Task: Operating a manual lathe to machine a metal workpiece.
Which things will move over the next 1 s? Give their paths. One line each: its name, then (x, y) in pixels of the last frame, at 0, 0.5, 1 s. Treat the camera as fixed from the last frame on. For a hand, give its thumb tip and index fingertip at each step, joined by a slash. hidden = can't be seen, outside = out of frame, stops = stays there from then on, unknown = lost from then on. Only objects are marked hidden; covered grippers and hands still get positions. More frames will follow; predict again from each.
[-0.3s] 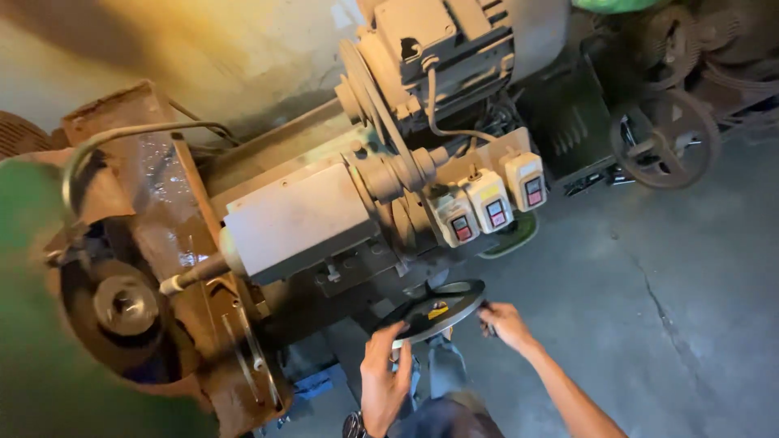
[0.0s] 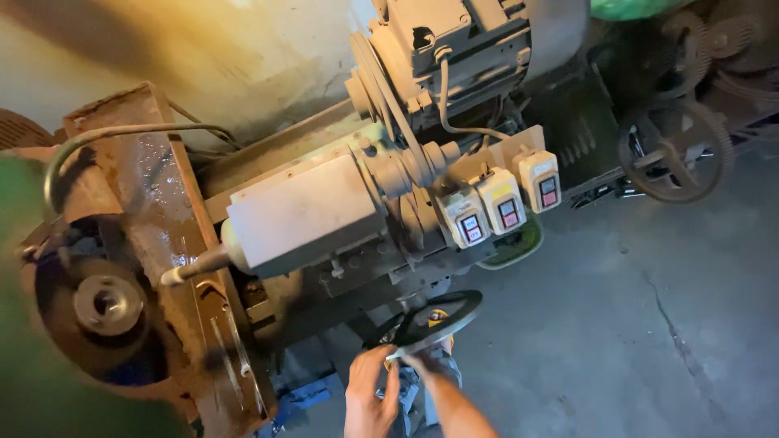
black lathe handwheel with crank handle: (432, 324) (420, 322) (394, 332)
left hand: (394, 367)/(390, 349) (411, 363)/(405, 344) outside
right hand: (434, 376)/(424, 351) (480, 320)/(489, 312) (376, 399)/(369, 389)

